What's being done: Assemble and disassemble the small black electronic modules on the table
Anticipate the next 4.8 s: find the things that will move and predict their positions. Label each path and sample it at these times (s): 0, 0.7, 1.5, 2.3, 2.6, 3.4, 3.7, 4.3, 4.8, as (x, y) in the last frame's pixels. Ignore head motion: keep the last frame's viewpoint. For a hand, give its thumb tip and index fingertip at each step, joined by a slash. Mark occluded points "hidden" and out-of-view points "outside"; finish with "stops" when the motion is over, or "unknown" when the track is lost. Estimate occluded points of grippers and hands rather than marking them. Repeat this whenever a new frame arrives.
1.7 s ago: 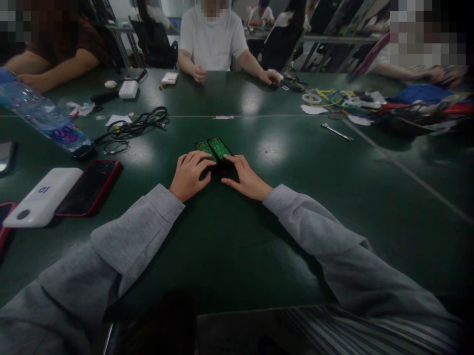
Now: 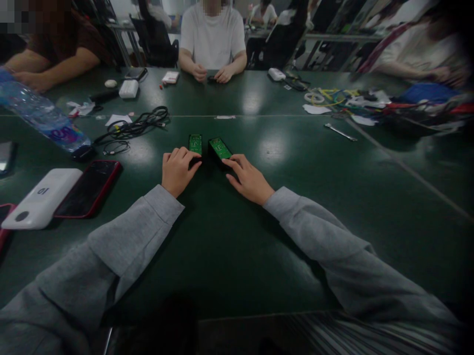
black plastic module casing: (219, 156) (226, 155) (246, 148) (248, 149) (241, 148) (243, 143) (236, 144) (234, 145) (255, 127)
green circuit board with small display: (221, 150) (228, 149) (248, 143) (249, 143) (239, 150) hidden hidden hidden (233, 146)
right hand: (229, 176)/(222, 161) (235, 165)/(236, 157) (247, 156)/(250, 153) (250, 154)/(258, 145) (245, 163)/(245, 145) (247, 155)/(249, 137) (236, 161)/(236, 142) (234, 160)/(234, 141) (252, 147)/(255, 125)

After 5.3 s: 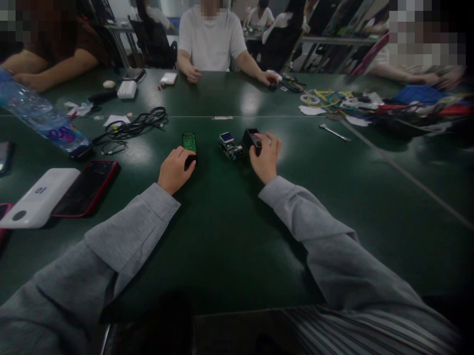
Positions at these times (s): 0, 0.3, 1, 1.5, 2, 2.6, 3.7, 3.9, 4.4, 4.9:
black plastic module casing: (190, 148) (189, 148) (192, 150) (202, 156) (196, 151) (192, 151) (190, 147) (191, 148) (201, 137) (174, 148)
green circuit board with small display: (190, 143) (189, 143) (192, 146) (202, 152) (195, 145) hidden hidden hidden hidden (203, 147)
left hand: (193, 162)/(194, 156) (194, 161)/(195, 156) (199, 165)/(196, 158) (201, 164)/(193, 164) (194, 156)/(187, 158) (191, 153)/(183, 148) (197, 165)/(191, 139) (195, 163)/(195, 141) (208, 157)/(207, 135) (182, 162)/(177, 141)
right hand: (254, 148)/(255, 135) (233, 157)/(231, 148) (232, 157)/(235, 148) stops

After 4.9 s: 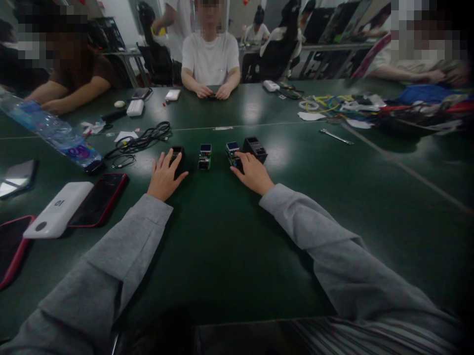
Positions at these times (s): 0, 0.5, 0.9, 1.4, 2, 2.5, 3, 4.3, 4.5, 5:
black plastic module casing: (256, 149) (256, 149) (256, 149) (256, 149) (256, 149) (256, 149) (256, 149) (247, 153) stops
left hand: (186, 173)/(181, 153) (198, 172)/(199, 156) (187, 163)/(183, 151) (188, 169)/(188, 152) (191, 170)/(190, 154) (194, 172)/(198, 156) (194, 168)/(197, 156) (179, 158)/(181, 153) (180, 158)/(181, 153) (175, 154)/(172, 155)
right hand: (233, 167)/(235, 154) (232, 167)/(231, 156) (217, 169)/(216, 153) (211, 167)/(202, 159) (209, 168)/(202, 159) (231, 166)/(231, 156) (230, 167)/(225, 156) (245, 160)/(252, 145) stops

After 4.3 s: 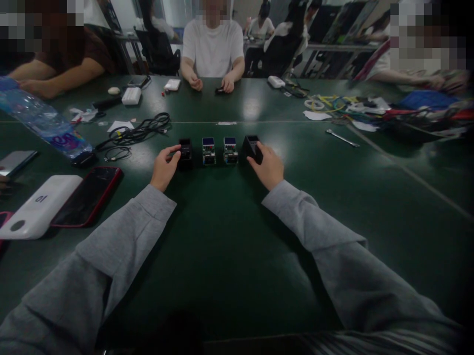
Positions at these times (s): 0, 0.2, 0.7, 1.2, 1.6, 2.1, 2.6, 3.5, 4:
left hand: (179, 153)/(181, 147) (180, 152)/(181, 147) (174, 148)/(171, 149) (177, 146)/(162, 160) stops
right hand: (249, 158)/(257, 142) (247, 159)/(256, 143) (246, 157)/(254, 144) (260, 146)/(259, 142) (245, 157)/(247, 146) (245, 160)/(249, 145) (252, 154)/(252, 144) (249, 155)/(253, 145) (261, 147)/(256, 150)

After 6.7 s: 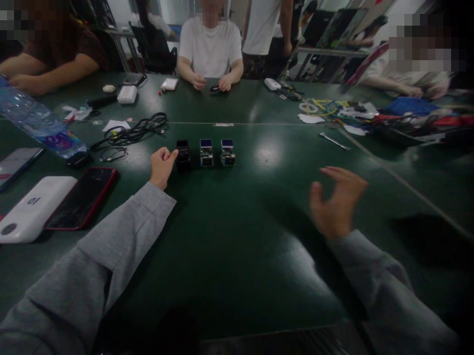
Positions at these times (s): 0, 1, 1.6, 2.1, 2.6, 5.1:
green circuit board with small display: (227, 153) (233, 157) (233, 159) (233, 155) (238, 153) hidden
right hand: (318, 186)/(321, 169) (235, 162)/(236, 157) (228, 170)/(228, 157) (241, 158)/(239, 153) (233, 156)/(239, 145) unknown

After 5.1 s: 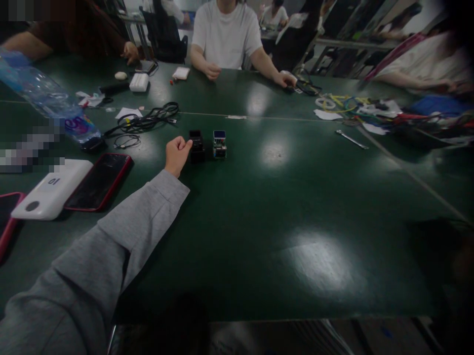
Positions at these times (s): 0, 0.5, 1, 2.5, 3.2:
black plastic module casing: hidden (283, 173) (203, 193) stops
green circuit board with small display: hidden (280, 166) (200, 191) stops
green circuit board with small display: (220, 144) (220, 144) (220, 144) (228, 153) (297, 198)

